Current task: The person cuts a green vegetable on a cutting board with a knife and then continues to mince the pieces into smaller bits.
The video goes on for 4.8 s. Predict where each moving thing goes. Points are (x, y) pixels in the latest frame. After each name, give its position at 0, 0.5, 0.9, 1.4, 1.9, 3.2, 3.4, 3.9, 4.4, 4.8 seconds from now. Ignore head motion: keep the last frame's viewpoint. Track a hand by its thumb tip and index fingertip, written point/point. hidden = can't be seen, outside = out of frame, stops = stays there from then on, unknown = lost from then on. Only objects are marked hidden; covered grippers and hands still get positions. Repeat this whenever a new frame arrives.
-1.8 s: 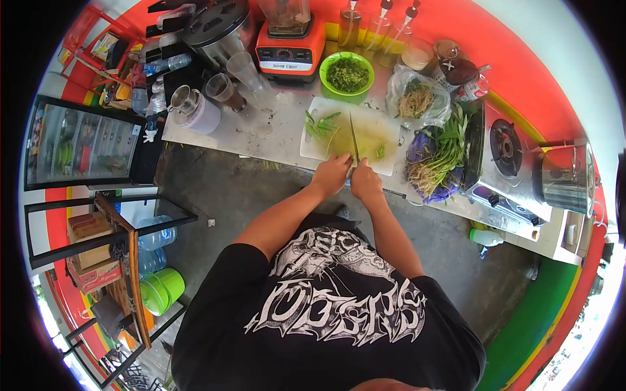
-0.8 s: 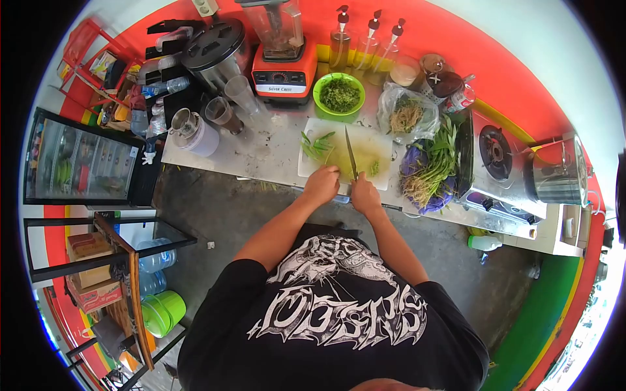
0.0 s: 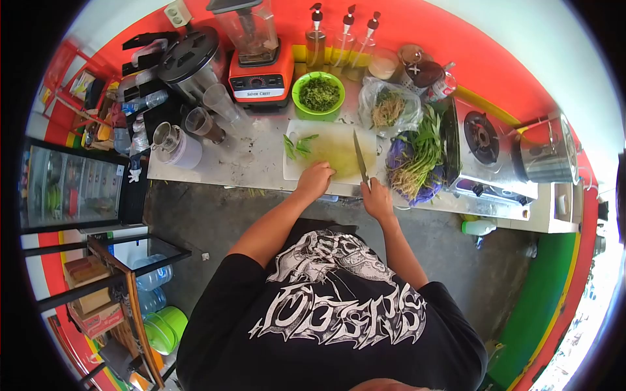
kitchen knife: (362, 163) (351, 166) (350, 170) (348, 168) (347, 161) (343, 159) (342, 153) (341, 154) stops
left hand: (328, 174)/(332, 170) (324, 183)/(334, 168) (319, 184)/(333, 170) stops
right hand: (363, 181)/(370, 184) (355, 185)/(362, 188) (352, 194)/(360, 194) (349, 186)/(357, 185) (348, 184)/(356, 184) (340, 183)/(350, 183) (341, 176)/(351, 177) (339, 176)/(349, 177) (334, 180)/(344, 182) (334, 180)/(343, 181)

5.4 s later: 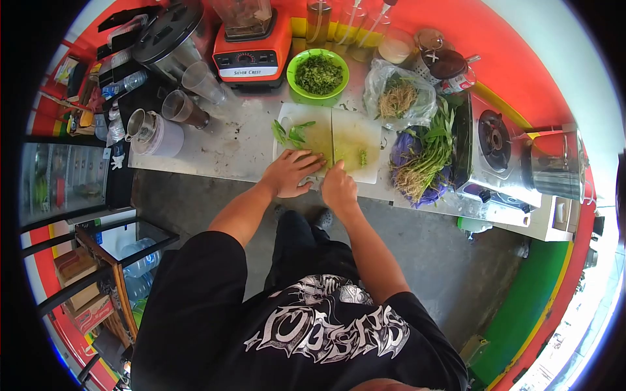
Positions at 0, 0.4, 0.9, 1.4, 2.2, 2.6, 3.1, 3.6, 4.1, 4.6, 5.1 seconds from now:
kitchen knife: (333, 142) (332, 141) (337, 151) (329, 156) (329, 156) (334, 158) (334, 156) (332, 151) (332, 153) (331, 156) (330, 150)
right hand: (328, 170)/(338, 170) (328, 168)/(339, 168) (334, 177)/(344, 177) (332, 183)/(341, 183) (332, 184)/(341, 187) (333, 188)/(340, 191) (331, 183)/(341, 184) (327, 182)/(337, 183) (328, 181)/(340, 180) (325, 185)/(336, 184) (324, 177)/(335, 178)

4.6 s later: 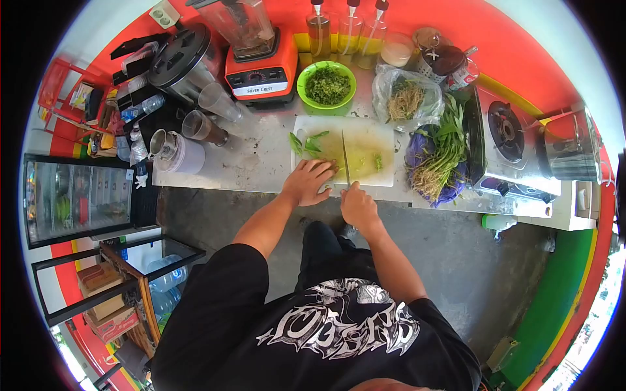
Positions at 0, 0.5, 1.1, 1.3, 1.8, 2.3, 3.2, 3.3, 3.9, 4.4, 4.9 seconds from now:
kitchen knife: (346, 162) (345, 156) (343, 159) (342, 150) (340, 153) (339, 151) (340, 151) (340, 156) (340, 160) (340, 161) (337, 155)
right hand: (343, 191)/(354, 190) (341, 183)/(352, 184) (338, 186)/(349, 185) (339, 177)/(349, 178) (339, 179)/(349, 179) (337, 179)/(347, 178) (340, 176)/(350, 176) (338, 180)/(348, 180) (341, 186)/(351, 184) (341, 188)/(351, 186) (338, 181)/(348, 180)

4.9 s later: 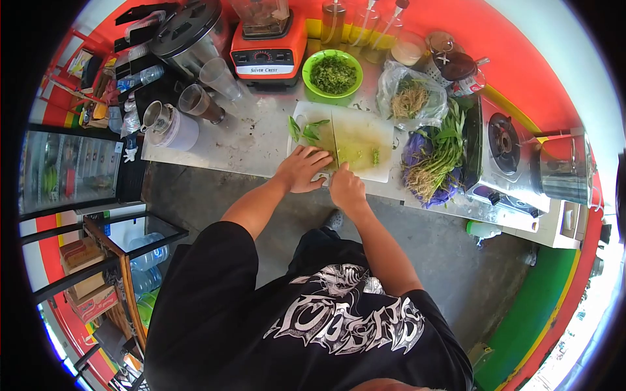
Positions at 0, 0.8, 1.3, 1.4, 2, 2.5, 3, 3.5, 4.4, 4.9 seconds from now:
kitchen knife: (335, 145) (337, 143) (371, 154) (375, 155) (375, 154) (375, 153) (374, 155) (363, 159) (358, 159) (357, 147)
leafy green vegetable sprig: (293, 128) (293, 128) (293, 128) (293, 128) (293, 128) (294, 135) (325, 138) (333, 148) (347, 156) (347, 158)
left hand: (321, 178)/(330, 157) (321, 178)/(325, 152) (321, 176)/(326, 151) (320, 176)/(326, 151) (317, 168)/(320, 146) (291, 138)/(293, 131) (325, 136)/(326, 131) (331, 150)/(328, 140) (340, 168)/(347, 153) (338, 170)/(348, 157)
right hand: (333, 172)/(344, 172) (330, 170)/(340, 171) (361, 175)/(370, 178) (364, 176)/(373, 180) (365, 173)/(375, 178) (365, 174)/(375, 179) (366, 175)/(376, 178) (361, 182)/(370, 186) (356, 183)/(366, 186) (353, 174)/(362, 176)

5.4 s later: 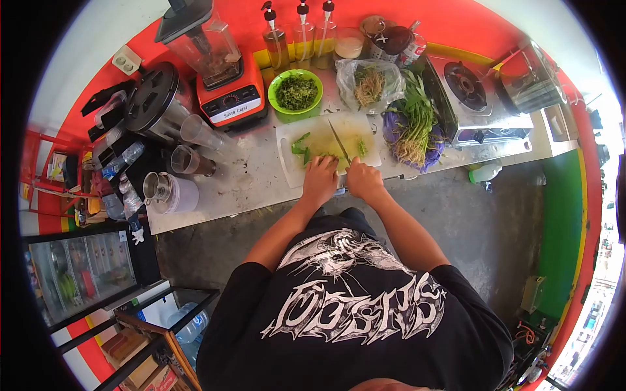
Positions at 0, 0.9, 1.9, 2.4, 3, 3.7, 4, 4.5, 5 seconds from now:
left hand: (335, 171)/(337, 157) (334, 170)/(335, 156) (331, 168)/(331, 155) (331, 166)/(331, 156) (324, 165)/(327, 156) stops
right hand: (348, 170)/(358, 167) (346, 170)/(354, 167) (340, 174)/(350, 172) (337, 167)/(347, 164) (339, 166)/(349, 164) (339, 176)/(348, 175) (337, 170)/(347, 169) stops

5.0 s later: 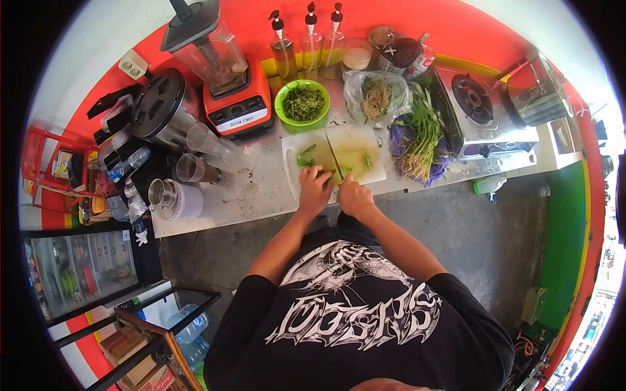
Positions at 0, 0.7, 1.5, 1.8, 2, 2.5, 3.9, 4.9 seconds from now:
kitchen knife: (335, 159) (332, 154) (350, 153) (351, 159) (344, 160) (339, 158) (334, 160) (331, 159)
left hand: (329, 179)/(330, 171) (329, 180)/(332, 172) (332, 176)/(330, 172) (340, 178)/(339, 173) (342, 172)/(341, 169) (338, 178)/(342, 174) (334, 179)/(332, 171) (332, 184)/(331, 181)
right hand: (339, 185)/(349, 183) (339, 180)/(347, 175) (356, 177)/(364, 176) (358, 182)/(365, 181) (354, 183)/(362, 181) (355, 186)/(357, 179) (346, 193)/(352, 182) (343, 191)/(348, 179)

